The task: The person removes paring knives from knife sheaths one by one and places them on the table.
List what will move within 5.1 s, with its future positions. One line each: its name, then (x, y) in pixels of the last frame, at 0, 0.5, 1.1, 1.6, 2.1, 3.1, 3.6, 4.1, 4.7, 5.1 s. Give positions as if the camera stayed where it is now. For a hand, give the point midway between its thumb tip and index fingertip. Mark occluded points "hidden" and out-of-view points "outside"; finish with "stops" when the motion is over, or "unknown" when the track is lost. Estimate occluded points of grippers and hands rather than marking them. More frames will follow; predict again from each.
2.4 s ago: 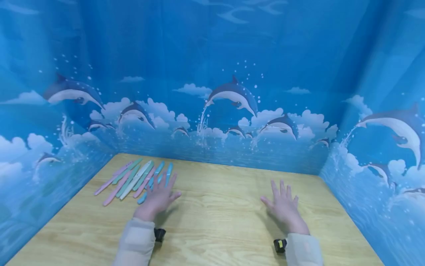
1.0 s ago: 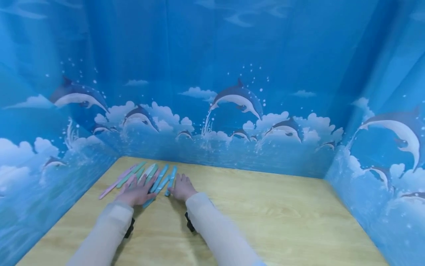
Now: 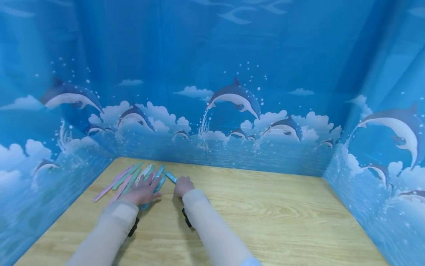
blue-handled paring knife: (175, 181) (194, 180) (207, 191) (220, 198) (233, 203) (238, 206) stops
blue knife sheath: (170, 176) (184, 177) (198, 188) (211, 196) (223, 202) stops
left hand: (161, 185) (175, 177) (196, 186) (210, 197) (224, 204) (230, 207) stops
right hand: (180, 186) (195, 184) (206, 194) (220, 201) (233, 206) (237, 208) stops

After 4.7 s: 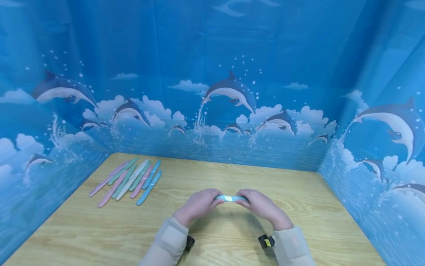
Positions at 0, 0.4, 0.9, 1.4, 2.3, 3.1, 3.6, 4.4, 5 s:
blue-handled paring knife: (234, 199) (235, 199) (235, 199) (236, 199) (237, 199) (239, 199) (239, 199) (241, 199) (242, 198)
right hand: (235, 201) (236, 201) (237, 202) (237, 202) (239, 201) (240, 202) (240, 202) stops

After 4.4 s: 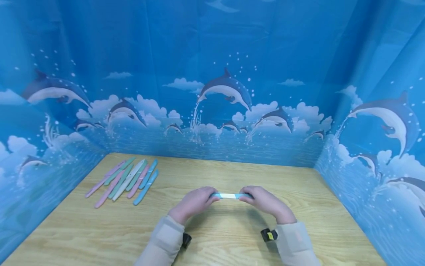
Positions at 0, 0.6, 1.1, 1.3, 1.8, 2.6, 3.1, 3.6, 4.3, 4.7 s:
blue-handled paring knife: (238, 197) (239, 195) (243, 193) (248, 189) (263, 177) (290, 180) (292, 189) stops
blue knife sheath: (215, 196) (215, 195) (215, 194) (213, 192) (226, 182) (266, 184) hidden hidden hidden (274, 195)
left hand: (218, 199) (218, 199) (216, 196) (214, 195) (224, 186) (264, 184) unknown
right hand: (238, 199) (240, 199) (244, 196) (248, 192) (265, 181) (290, 187) (293, 194) (296, 196) (294, 197) (295, 200)

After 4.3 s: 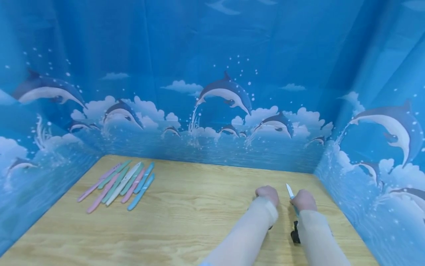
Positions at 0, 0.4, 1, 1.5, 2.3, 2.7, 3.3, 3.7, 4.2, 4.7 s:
blue-handled paring knife: (137, 197) (137, 197) (137, 197) (137, 197) hidden hidden (145, 189) (150, 187) (154, 184) (181, 181)
blue knife sheath: (149, 182) (149, 182) (149, 182) (149, 182) (149, 182) (149, 182) (150, 182) (154, 181) (161, 180) (192, 178)
left hand: (271, 200) (266, 192) (213, 166) (183, 167) (155, 181) (147, 191) (141, 198) (143, 196) (148, 189) (179, 186)
right hand: (294, 204) (294, 207) (294, 204) (293, 203) (293, 204) (294, 205) (293, 204) (293, 204) (289, 196) (266, 178)

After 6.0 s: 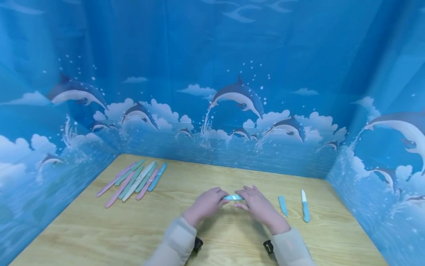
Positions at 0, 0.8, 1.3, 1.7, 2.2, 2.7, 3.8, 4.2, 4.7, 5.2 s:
blue-handled paring knife: (228, 198) (233, 202) stops
blue knife sheath: (239, 197) (243, 202) (246, 203) (247, 203) (247, 203) (247, 203) (249, 203) stops
right hand: (234, 199) (239, 206) (241, 207) (242, 207) (243, 207) (243, 207) (246, 207) stops

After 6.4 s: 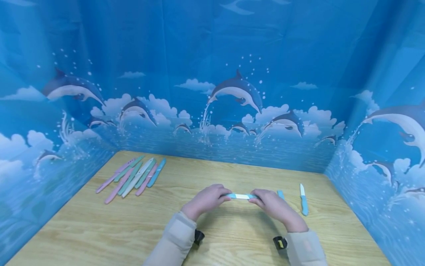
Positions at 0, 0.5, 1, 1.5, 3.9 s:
blue-handled paring knife: (234, 196) (233, 195) (233, 195) (232, 195) (244, 181)
blue knife sheath: (252, 197) (254, 196) (255, 197) (255, 196) (270, 198)
left hand: (231, 198) (231, 198) (230, 197) (229, 197) (244, 194)
right hand: (249, 201) (249, 201) (250, 201) (251, 200) (267, 195)

